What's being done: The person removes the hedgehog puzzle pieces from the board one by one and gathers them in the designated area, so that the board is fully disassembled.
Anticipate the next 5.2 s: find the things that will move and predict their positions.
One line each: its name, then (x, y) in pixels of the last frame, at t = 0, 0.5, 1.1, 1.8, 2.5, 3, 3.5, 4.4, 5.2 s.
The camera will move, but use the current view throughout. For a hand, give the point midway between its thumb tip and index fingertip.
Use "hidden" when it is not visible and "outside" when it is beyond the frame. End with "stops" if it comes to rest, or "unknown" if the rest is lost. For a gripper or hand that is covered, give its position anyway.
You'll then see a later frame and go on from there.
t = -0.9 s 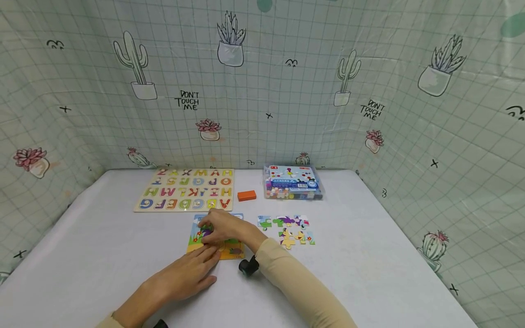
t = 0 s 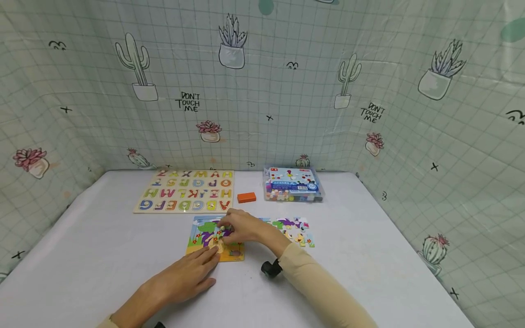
puzzle piece with red flower and purple spines: (221, 234) (259, 237) (266, 240) stops
corner puzzle piece with gray rock: (235, 252) (235, 252) (235, 252) (235, 252) (235, 252) (232, 252) (234, 248) (249, 242) (306, 256)
right hand: (223, 233) (258, 237) (266, 240) (257, 242) (234, 246) (233, 244) (232, 245) (250, 241) (306, 254)

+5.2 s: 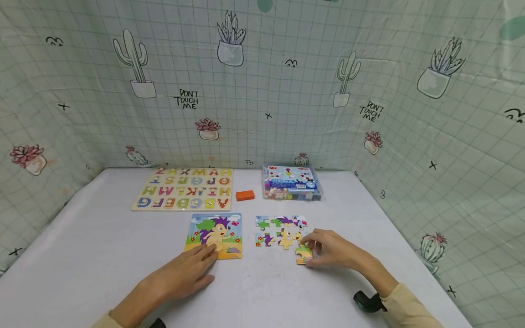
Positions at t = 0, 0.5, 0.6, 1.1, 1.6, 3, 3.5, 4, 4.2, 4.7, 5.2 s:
puzzle piece with hedgehog belly and feet: (217, 249) (217, 249) (217, 249) (217, 249) (217, 249) (213, 248) (213, 247) (215, 246) (221, 246) (263, 249) (282, 254)
right hand: (304, 252) (307, 254) (308, 254) (299, 248) (262, 248) (217, 248) (216, 248) (218, 248) (226, 245) (266, 249) (285, 254)

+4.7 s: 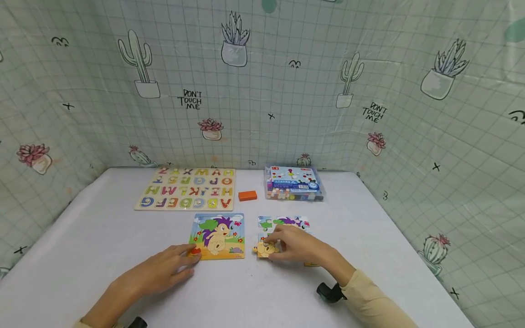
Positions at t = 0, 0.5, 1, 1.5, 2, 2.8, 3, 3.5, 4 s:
puzzle piece with hedgehog belly and feet: (266, 250) (285, 254) (290, 257) stops
right hand: (268, 249) (287, 254) (292, 256) (292, 257) (285, 252) (223, 247) (214, 246) (204, 247) (202, 247)

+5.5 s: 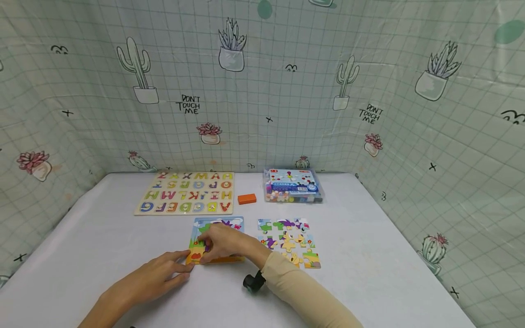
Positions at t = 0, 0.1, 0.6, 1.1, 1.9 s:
corner puzzle piece with red apples: (196, 254) (197, 254) (197, 255) (212, 257) (266, 261)
right hand: (202, 250) (203, 249) (203, 256) (218, 257) (269, 261)

